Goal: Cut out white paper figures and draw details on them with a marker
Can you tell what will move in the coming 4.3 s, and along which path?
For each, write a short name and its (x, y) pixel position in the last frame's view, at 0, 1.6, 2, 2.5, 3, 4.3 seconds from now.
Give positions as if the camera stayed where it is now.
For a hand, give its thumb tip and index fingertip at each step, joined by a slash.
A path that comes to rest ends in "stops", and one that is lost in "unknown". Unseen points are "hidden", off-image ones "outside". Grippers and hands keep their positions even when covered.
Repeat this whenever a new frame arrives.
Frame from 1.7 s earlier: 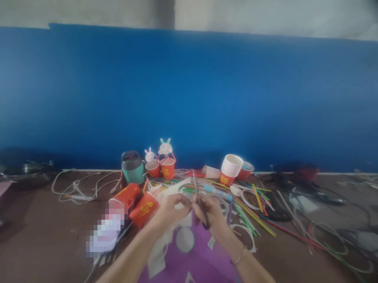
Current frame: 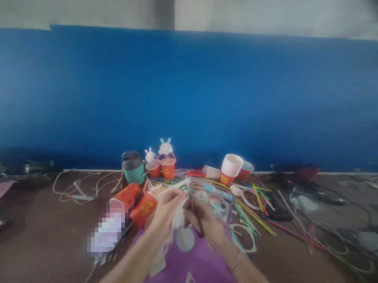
black-handled scissors: (193, 208) (191, 210) (191, 209) (191, 210) (190, 210) (200, 201)
left hand: (186, 193)/(183, 199) (187, 194)/(184, 201) (186, 194)/(183, 198) (185, 194)/(182, 198) (183, 195)/(180, 198) (192, 204)/(188, 207)
right hand: (182, 211)/(185, 211) (179, 211)/(185, 217) (181, 211)/(186, 217) (180, 211)/(187, 218) (181, 215)/(187, 221) (189, 200)/(193, 208)

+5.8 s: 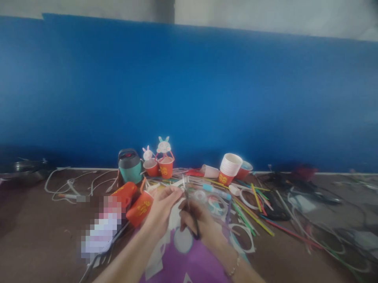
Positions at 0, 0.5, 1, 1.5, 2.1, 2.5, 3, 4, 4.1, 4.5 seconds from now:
right hand: (177, 211)/(180, 210) (177, 212)/(181, 211) (176, 211)/(181, 212) (176, 212)/(182, 214) (177, 211)/(181, 217) (177, 211)/(182, 216) (176, 211)/(182, 218) (182, 214)/(186, 219) (188, 212)/(189, 213) (188, 209)/(188, 212)

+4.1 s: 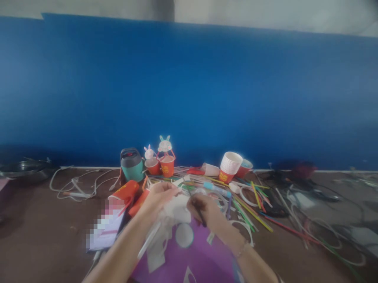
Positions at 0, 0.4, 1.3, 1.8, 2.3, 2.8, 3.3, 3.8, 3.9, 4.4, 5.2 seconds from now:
black-handled scissors: (194, 204) (194, 201) (190, 206) (194, 204) (203, 211) (203, 211) (203, 211) (204, 206) (209, 210) stops
small white paper cutout: (181, 191) (183, 193) (182, 192) (182, 192) (185, 199) (187, 219) hidden hidden hidden hidden hidden
left hand: (180, 189)/(177, 193) (183, 191)/(179, 194) (184, 192)/(179, 194) (183, 190)/(179, 194) (186, 204)/(185, 201) (183, 224)/(189, 224) (174, 236)/(180, 230) (179, 243)/(182, 237) (178, 243)/(182, 236) (183, 251)/(185, 243) (183, 255)/(186, 241)
right hand: (189, 209)/(190, 210) (189, 207)/(190, 209) (183, 214)/(187, 216) (188, 208)/(190, 209) (208, 224)/(206, 211) (210, 216)/(205, 212) (210, 217)/(205, 213) (212, 216)/(207, 213) (210, 213)/(205, 211) (183, 211)/(182, 214) (192, 226)/(189, 231)

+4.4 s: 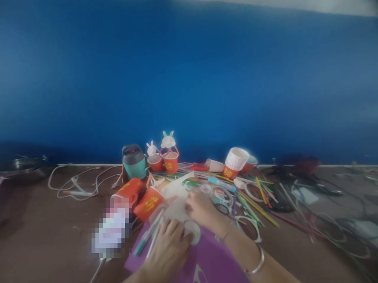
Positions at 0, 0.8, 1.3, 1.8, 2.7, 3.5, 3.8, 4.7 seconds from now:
right hand: (189, 208)/(187, 211) (198, 223)/(195, 228) (200, 224)/(196, 229) (197, 227)/(195, 231) (198, 228)/(194, 228) (201, 221)/(195, 222) (194, 229)/(193, 227) (188, 229)/(188, 231)

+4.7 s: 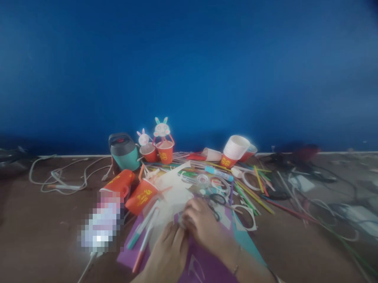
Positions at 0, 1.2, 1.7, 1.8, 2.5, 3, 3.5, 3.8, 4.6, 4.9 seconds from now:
black-handled scissors: (212, 199) (209, 199) (206, 196) (208, 198) (184, 204) (185, 206) (185, 206) (186, 206) (188, 204) (189, 203)
small white paper cutout: hidden (177, 205) (180, 189) (179, 188) (178, 188) (180, 190) (180, 190) stops
left hand: (185, 242)/(189, 234) (178, 204)/(175, 210) (181, 186)/(179, 192) (179, 186)/(177, 190) (180, 187)/(177, 190) (182, 189)/(179, 194) (181, 189)/(179, 196) (182, 190)/(180, 197) (182, 188)/(179, 195) (180, 186)/(178, 191)
right hand: (184, 219)/(184, 221) (218, 204)/(208, 198) (212, 204)/(204, 195) (210, 204)/(205, 195) (175, 208)/(176, 203) (178, 208)/(177, 208) (174, 210)/(179, 209) (174, 210)/(180, 209) (176, 208)/(183, 209) (176, 206)/(184, 210)

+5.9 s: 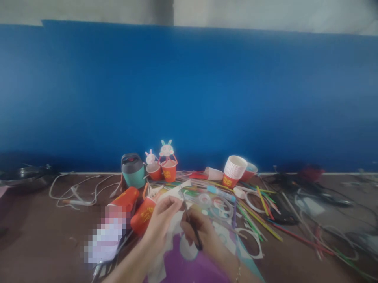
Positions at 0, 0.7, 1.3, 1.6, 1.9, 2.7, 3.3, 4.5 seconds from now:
black-handled scissors: (190, 219) (190, 218) (189, 218) (189, 217) (189, 216) (199, 207) (197, 207) (191, 216)
small white paper cutout: (182, 204) (182, 203) (182, 204) (182, 203) (182, 203) (190, 210) (185, 204) (183, 203)
left hand: (181, 201)/(179, 207) (181, 202)/(180, 208) (182, 201)/(179, 207) (181, 201)/(179, 208) (181, 201)/(180, 208) (190, 209)/(189, 215) (184, 202)/(181, 209) (182, 203)/(180, 209)
right hand: (178, 222)/(185, 227) (178, 221)/(185, 227) (180, 220)/(185, 228) (180, 220)/(186, 228) (178, 220)/(186, 228) (190, 207)/(192, 215) (188, 210)/(190, 214) (183, 223)/(185, 224)

